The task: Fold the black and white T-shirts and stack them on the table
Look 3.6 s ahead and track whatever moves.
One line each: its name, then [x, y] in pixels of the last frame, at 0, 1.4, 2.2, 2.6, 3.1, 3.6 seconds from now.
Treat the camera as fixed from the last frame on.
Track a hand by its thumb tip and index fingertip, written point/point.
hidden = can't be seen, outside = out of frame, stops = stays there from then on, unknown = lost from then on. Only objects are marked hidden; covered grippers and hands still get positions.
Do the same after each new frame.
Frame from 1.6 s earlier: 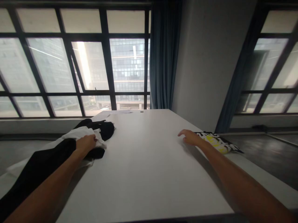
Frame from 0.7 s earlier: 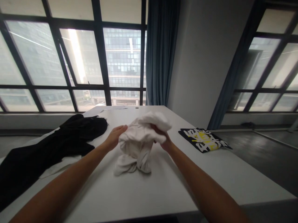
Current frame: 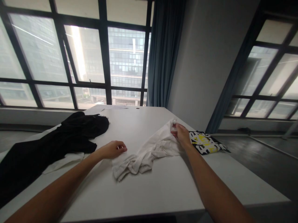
white T-shirt: [149, 152] [135, 165] [134, 159] [133, 159] [131, 150] [134, 144]
left hand: [126, 152]/[126, 152] [106, 143]/[108, 146] [104, 123]/[104, 120] [112, 139]/[110, 135] [114, 133]/[113, 129] [115, 135]/[113, 132]
right hand: [175, 125]/[173, 125] [176, 130]/[174, 136] [167, 121]/[168, 121] [158, 139]/[160, 133] [149, 126]/[152, 123] [153, 136]/[155, 132]

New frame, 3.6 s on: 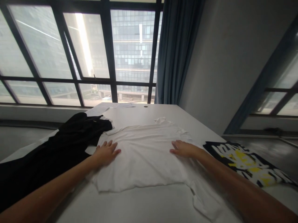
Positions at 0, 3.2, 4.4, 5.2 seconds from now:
white T-shirt: [143, 158] [147, 169] [139, 169] [146, 170]
left hand: [119, 147]/[117, 141] [94, 153]/[94, 152] [109, 148]/[112, 143] [98, 159]/[101, 159]
right hand: [168, 148]/[170, 141] [199, 150]/[198, 149] unknown

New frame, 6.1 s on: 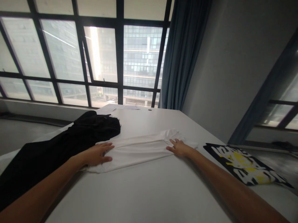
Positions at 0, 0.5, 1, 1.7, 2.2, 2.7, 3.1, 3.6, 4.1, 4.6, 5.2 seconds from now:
white T-shirt: [139, 149] [136, 141] [148, 147] [159, 149] [167, 155] [166, 158] [165, 156] [170, 161] [169, 162] [170, 164] [164, 161]
left hand: [111, 158]/[114, 148] [111, 149]/[113, 147] [128, 172]/[131, 168] [151, 181]/[148, 182] [157, 175]/[152, 180] [162, 189]/[163, 187] [165, 211]/[162, 193] [162, 186]/[152, 190] [150, 175]/[149, 180] [163, 185]/[160, 187] [152, 197]/[156, 177]
right hand: [166, 147]/[170, 139] [159, 127]/[160, 120] [156, 137]/[157, 135] [164, 192]/[160, 180] [179, 186]/[177, 182] [173, 202]/[169, 188] [177, 204]/[172, 190] [183, 198]/[183, 192] [190, 198]/[188, 189] [194, 220]/[191, 207] [169, 170]/[167, 160]

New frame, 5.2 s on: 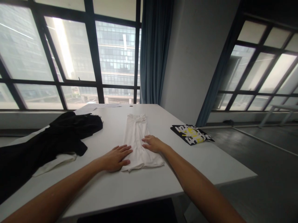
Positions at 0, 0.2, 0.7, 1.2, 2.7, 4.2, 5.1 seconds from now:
white T-shirt: [138, 140] [135, 154] [136, 157] [134, 146] [133, 139] [132, 137] [132, 143]
left hand: [129, 163]/[132, 152] [126, 168]/[127, 163] [128, 128]/[127, 129] [127, 121]/[127, 121] [131, 149]/[133, 141] [121, 148]/[124, 139] [119, 146]/[122, 147]
right hand: [143, 146]/[142, 140] [140, 148]/[140, 147] [140, 128]/[143, 125] [141, 120]/[141, 120] [139, 137]/[139, 133] [145, 138]/[144, 132] [145, 142]/[142, 143]

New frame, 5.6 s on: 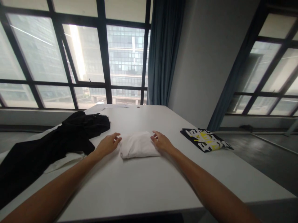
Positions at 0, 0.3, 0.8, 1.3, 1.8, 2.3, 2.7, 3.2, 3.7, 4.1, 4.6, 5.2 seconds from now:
white T-shirt: [139, 145] [137, 144] [136, 144] [138, 144] [138, 146] [137, 147] [135, 146] [157, 124] [180, 121] stops
black Nike T-shirt: [44, 151] [44, 151] [44, 151] [44, 151] [44, 151] [44, 151] [44, 151] [44, 151] [44, 151] [44, 151] [44, 149] [69, 145]
left hand: [123, 137]/[123, 136] [134, 161]/[135, 144] [127, 155]/[127, 156] [126, 160]/[125, 158] [127, 158]/[124, 160] [134, 152]/[133, 140] [131, 151]/[130, 139] [127, 147]/[127, 141] [128, 147]/[129, 139] [127, 145]/[127, 140] [88, 131]/[87, 127] [126, 136]/[127, 136]
right hand: [151, 136]/[151, 131] [140, 148]/[141, 139] [149, 164]/[144, 143] [157, 157]/[154, 154] [154, 157]/[155, 154] [140, 148]/[141, 138] [137, 154]/[137, 140] [152, 128]/[155, 124] [171, 121]/[177, 120] [159, 129]/[160, 129] [153, 139]/[154, 135] [145, 144]/[143, 132]

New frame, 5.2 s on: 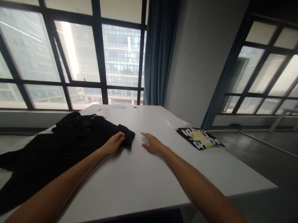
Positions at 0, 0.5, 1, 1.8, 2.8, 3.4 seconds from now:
black Nike T-shirt: [65, 149] [120, 146] [127, 147] [131, 159] [137, 141] [135, 137]
left hand: [124, 137]/[125, 138] [118, 146]/[118, 141] [97, 136]/[103, 135] [109, 148]/[104, 142] [111, 142]/[110, 136] [101, 148]/[102, 143]
right hand: [143, 145]/[141, 133] [167, 138]/[166, 136] [157, 140]/[157, 138] [156, 146]/[159, 138] unknown

